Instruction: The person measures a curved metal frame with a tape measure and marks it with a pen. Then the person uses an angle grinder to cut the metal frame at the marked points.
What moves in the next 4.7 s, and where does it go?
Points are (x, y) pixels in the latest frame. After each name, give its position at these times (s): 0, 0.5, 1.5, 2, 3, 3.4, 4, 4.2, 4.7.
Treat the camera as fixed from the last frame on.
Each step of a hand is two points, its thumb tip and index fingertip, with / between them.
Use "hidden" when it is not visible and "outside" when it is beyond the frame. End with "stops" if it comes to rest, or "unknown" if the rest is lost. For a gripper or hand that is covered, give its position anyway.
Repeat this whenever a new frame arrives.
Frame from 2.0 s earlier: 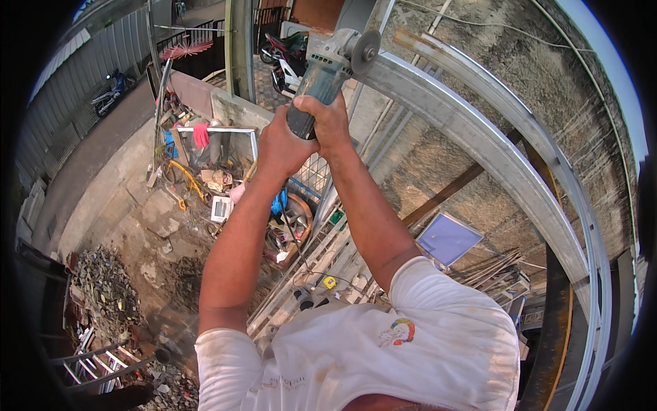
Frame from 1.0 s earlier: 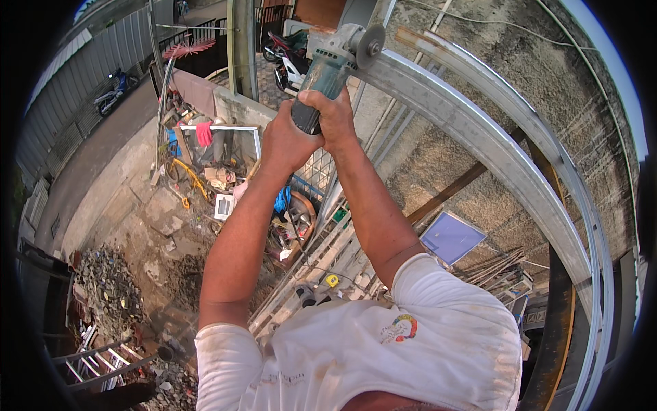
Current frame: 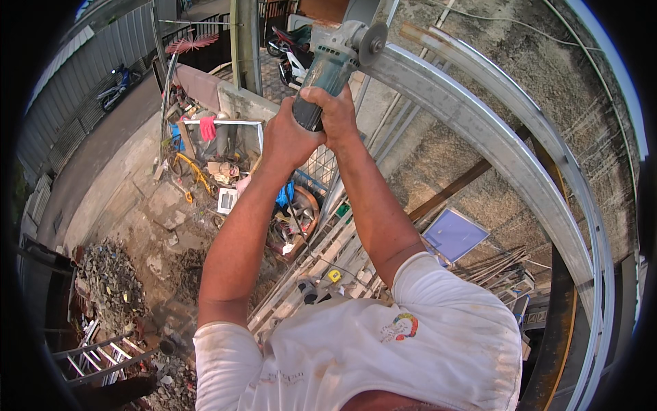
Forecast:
teal angle grinder: (334, 65) (332, 68) (330, 73) (321, 109) (319, 105) (321, 104) (321, 107) (321, 107) (318, 89)
left hand: (323, 133)/(299, 107) (323, 135)/(299, 111) (319, 140)/(295, 112) (317, 166)/(294, 142) (316, 161)/(294, 140) (318, 160)/(294, 139) (317, 161)/(294, 139) (316, 162)/(294, 139) (316, 151)/(290, 129)
right hand: (306, 92)/(317, 75) (306, 94)/(317, 78) (304, 101)/(314, 82) (301, 135)/(308, 115) (300, 131)/(308, 110) (301, 130)/(309, 108) (302, 131)/(309, 111) (301, 130)/(308, 112) (297, 121)/(305, 96)

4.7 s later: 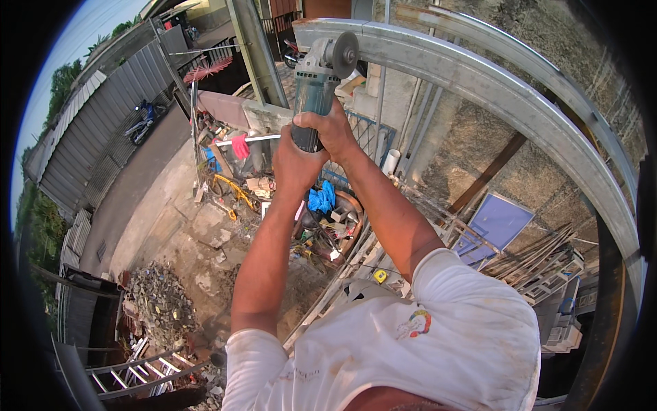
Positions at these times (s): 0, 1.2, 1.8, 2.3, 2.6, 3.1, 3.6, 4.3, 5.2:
teal angle grinder: (315, 86) (316, 71) (316, 74) (318, 77) (318, 79) (316, 79) (316, 81) (317, 84) (317, 88)
right hand: (298, 120)/(305, 95) (299, 103)/(307, 85) (300, 106)/(308, 86) (301, 110)/(308, 90) (301, 111)/(308, 90) (300, 110)/(307, 89) (300, 112)/(309, 92) (301, 114)/(308, 93) (302, 118)/(308, 94)

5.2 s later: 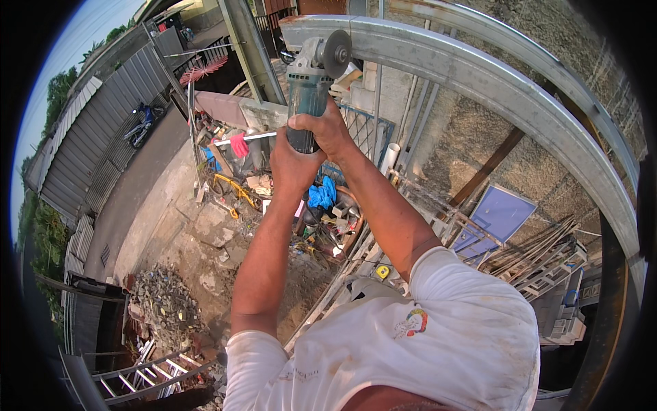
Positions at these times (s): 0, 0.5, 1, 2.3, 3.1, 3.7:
teal angle grinder: (308, 87) (309, 91) (309, 92) (308, 83) (307, 76) (306, 73)
right hand: (293, 121)/(299, 94) (294, 124)/(299, 96) (293, 124)/(299, 99) (293, 118)/(298, 93) (290, 110)/(297, 86) (289, 106)/(296, 83)

